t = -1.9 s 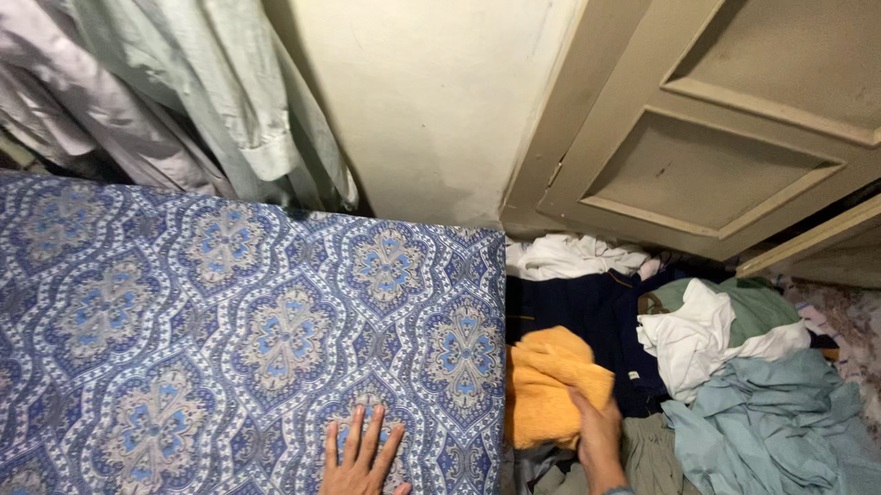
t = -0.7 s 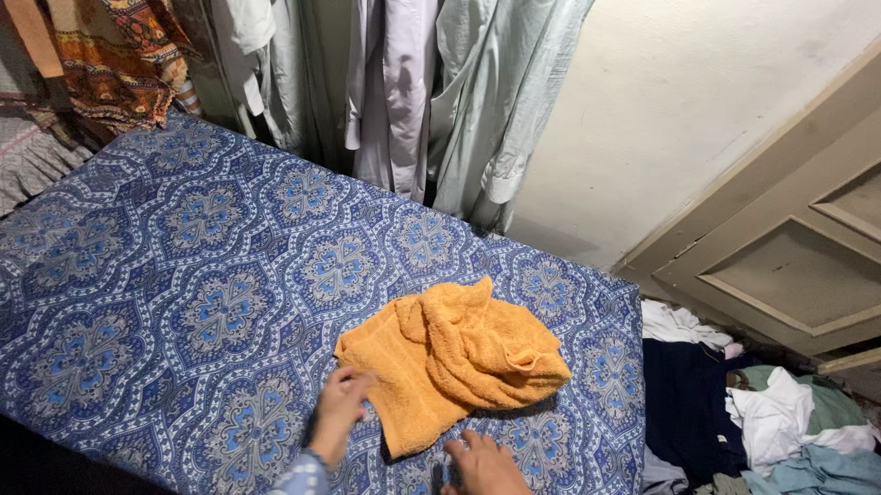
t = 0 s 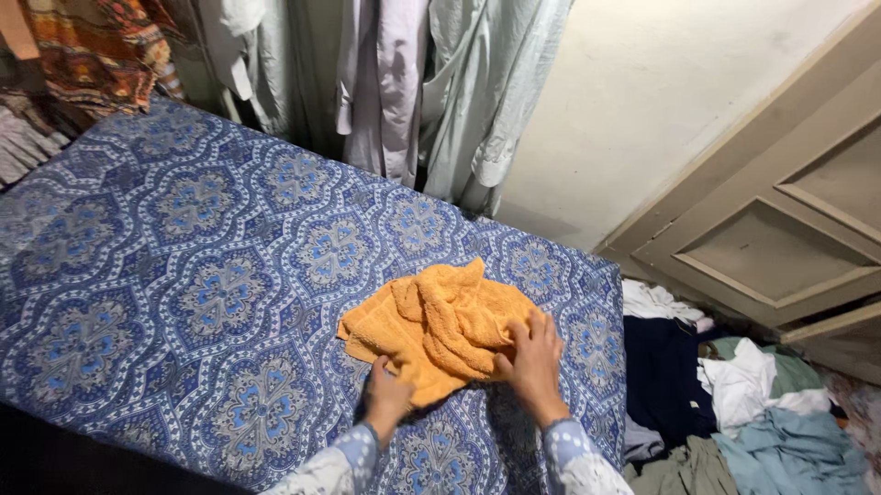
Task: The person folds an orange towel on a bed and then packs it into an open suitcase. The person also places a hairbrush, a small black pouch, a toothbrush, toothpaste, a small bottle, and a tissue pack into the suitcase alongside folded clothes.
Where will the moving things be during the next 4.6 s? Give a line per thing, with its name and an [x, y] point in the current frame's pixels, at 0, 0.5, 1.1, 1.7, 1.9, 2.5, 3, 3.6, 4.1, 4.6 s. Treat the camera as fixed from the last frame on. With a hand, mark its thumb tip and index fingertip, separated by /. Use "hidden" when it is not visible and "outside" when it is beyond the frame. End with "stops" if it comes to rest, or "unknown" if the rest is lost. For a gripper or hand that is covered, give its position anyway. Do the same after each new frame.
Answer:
orange towel: [438, 333] [389, 360] [390, 400] [394, 309] [410, 183] [291, 310] [289, 308] [310, 345] [317, 346] [334, 341]
left hand: [412, 386]/[384, 357] [185, 310]/[184, 292] [256, 380]/[206, 357] [214, 256]/[218, 241] [193, 149]/[183, 115] [72, 293]/[12, 300] [286, 345]/[278, 351] [246, 383]/[209, 376] [392, 315]/[396, 301] [390, 296]/[386, 293]
right hand: [502, 359]/[511, 327] [575, 317]/[568, 310] [439, 350]/[459, 350] [569, 280]/[561, 269] [645, 235]/[640, 222] [395, 483]/[397, 483] [502, 387]/[518, 390] [547, 443]/[576, 433] [519, 363]/[520, 348] [533, 343]/[537, 340]

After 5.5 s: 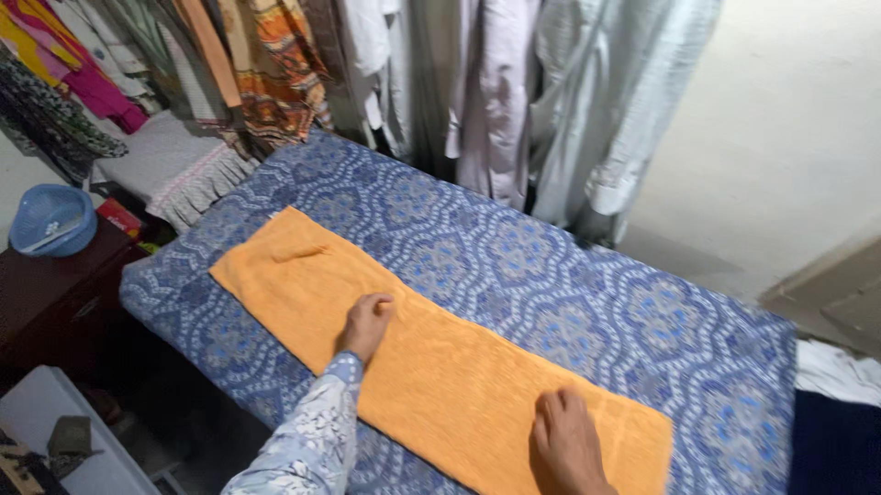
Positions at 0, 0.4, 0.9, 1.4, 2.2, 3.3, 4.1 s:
orange towel: [420, 374] [420, 374] [382, 347] [384, 339] [382, 347] [374, 339] [374, 339]
left hand: [388, 310]/[386, 300] [270, 242]/[270, 241] [293, 227]/[286, 225] [290, 216]/[278, 210] [244, 238]/[229, 239] [434, 381]/[450, 340] [476, 447]/[482, 396]
right hand: [544, 423]/[545, 405] [443, 351]/[446, 344] [388, 291]/[391, 278] [398, 278]/[405, 276] [372, 279]/[376, 256] [494, 411]/[528, 385] [610, 492]/[663, 481]

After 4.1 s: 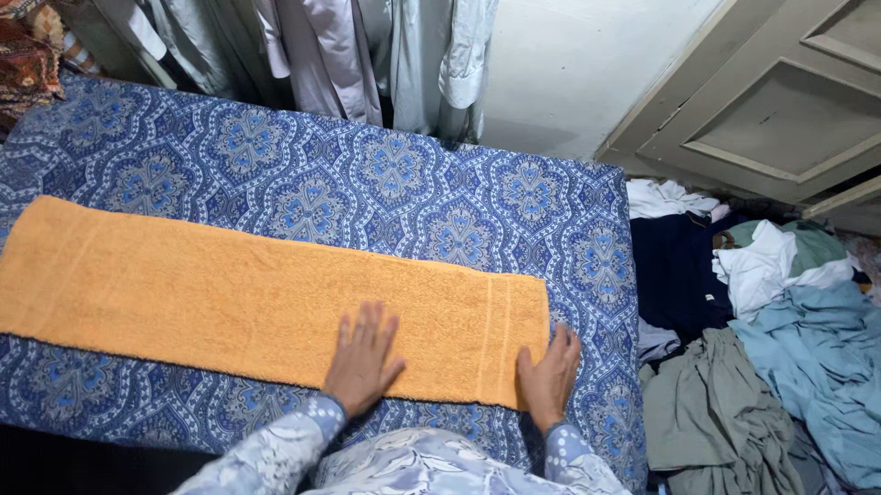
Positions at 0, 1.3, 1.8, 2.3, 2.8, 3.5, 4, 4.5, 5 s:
orange towel: [268, 305] [274, 305] [258, 305] [260, 303] [243, 300] [236, 299] [217, 294] [224, 292] [212, 294]
left hand: [405, 364]/[395, 317] [428, 399]/[436, 353] [465, 358]/[464, 334] [490, 345]/[482, 324] [472, 306]/[453, 319] [470, 306]/[444, 303] [425, 300]/[407, 305] [420, 318]/[410, 308] [391, 310]/[374, 313]
right hand: [523, 348]/[558, 322] [526, 345]/[540, 336] [465, 359]/[491, 315] [494, 369]/[508, 356] [443, 378]/[459, 340] [446, 379]/[465, 348] [410, 383]/[417, 353] [414, 361]/[434, 322] [401, 347]/[407, 319]

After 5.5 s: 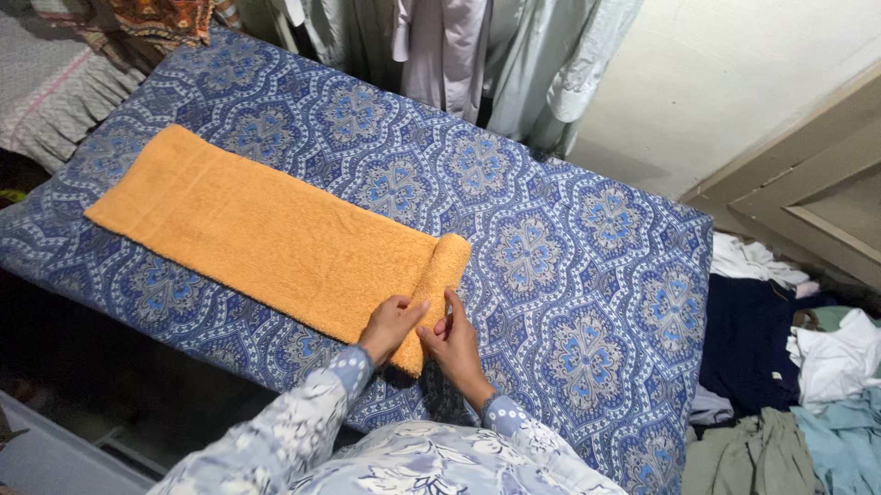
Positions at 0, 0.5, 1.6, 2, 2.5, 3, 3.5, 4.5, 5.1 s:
orange towel: [286, 245] [277, 241] [244, 226] [243, 223] [234, 217] [202, 201] [199, 200] [174, 190] [120, 166]
left hand: [426, 306]/[408, 304] [417, 366]/[398, 320] [346, 309]/[315, 290] [344, 325]/[329, 286] [284, 281]/[293, 278] [278, 288]/[252, 242] [236, 250]/[235, 246] [180, 215]/[178, 232] [127, 194]/[108, 174]
right hand: [421, 329]/[448, 290] [427, 319]/[435, 286] [350, 291]/[355, 255] [386, 259]/[384, 249] [327, 252]/[355, 232] [287, 230]/[288, 207] [268, 236]/[232, 208] [191, 189]/[155, 164] [148, 151]/[138, 113]

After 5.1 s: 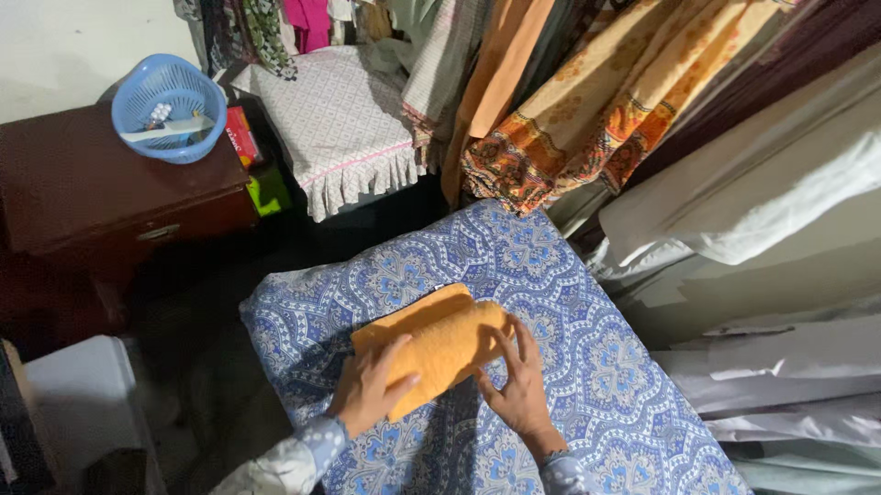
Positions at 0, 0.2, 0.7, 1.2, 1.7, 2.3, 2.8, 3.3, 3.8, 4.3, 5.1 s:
orange towel: [434, 351] [425, 335] [407, 313] [408, 329] [399, 468] outside outside outside outside outside outside
left hand: [419, 376]/[407, 332] [401, 349]/[379, 325] [401, 346]/[353, 315] [396, 341]/[376, 351] [384, 467]/[344, 440] outside outside outside outside outside outside
right hand: [476, 368]/[490, 326] [472, 335]/[480, 305] [447, 303]/[480, 282] [451, 306]/[468, 306] [439, 390]/[443, 382] [359, 438]/[369, 422] [214, 480]/[207, 447] outside outside outside outside

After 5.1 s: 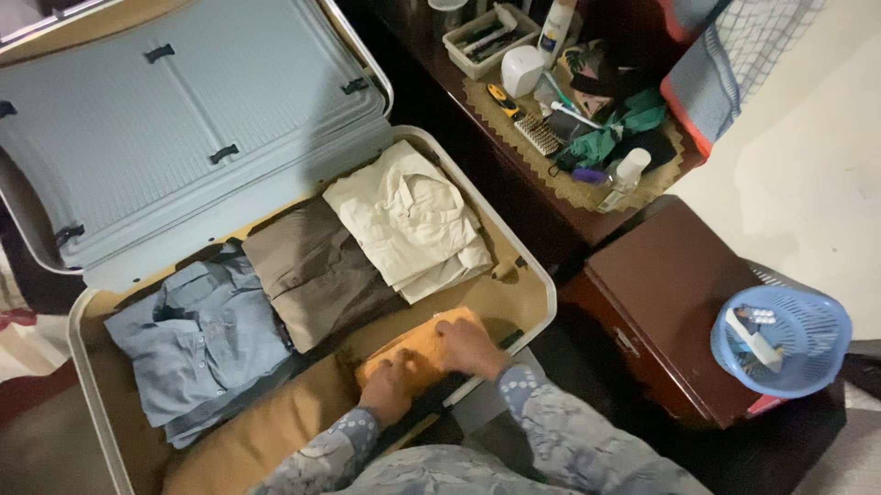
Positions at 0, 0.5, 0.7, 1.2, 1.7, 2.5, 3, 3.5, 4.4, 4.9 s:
orange towel: [418, 353] [421, 355] [422, 355] [423, 350] [414, 349] [400, 347] stops
small white square container: [522, 70] [522, 70] [522, 70] [522, 70] [522, 70] [522, 70] [522, 70] [522, 70] [517, 71] [523, 35]
left hand: [407, 384]/[412, 353] [426, 383]/[416, 352] [422, 376]/[418, 348] [419, 368]/[414, 344] [475, 298]/[462, 279] [613, 207]/[616, 180] [568, 230]/[548, 204] [524, 173]/[503, 150] [518, 95]/[505, 81] [523, 68]/[508, 38]
right hand: [439, 355]/[439, 331] [445, 354]/[444, 331] [447, 366]/[446, 332] [443, 362]/[448, 343] [582, 261]/[581, 261] [606, 198]/[606, 180] [585, 230]/[589, 227] [536, 142]/[528, 120] [528, 81]/[524, 51] [535, 49]/[531, 12]

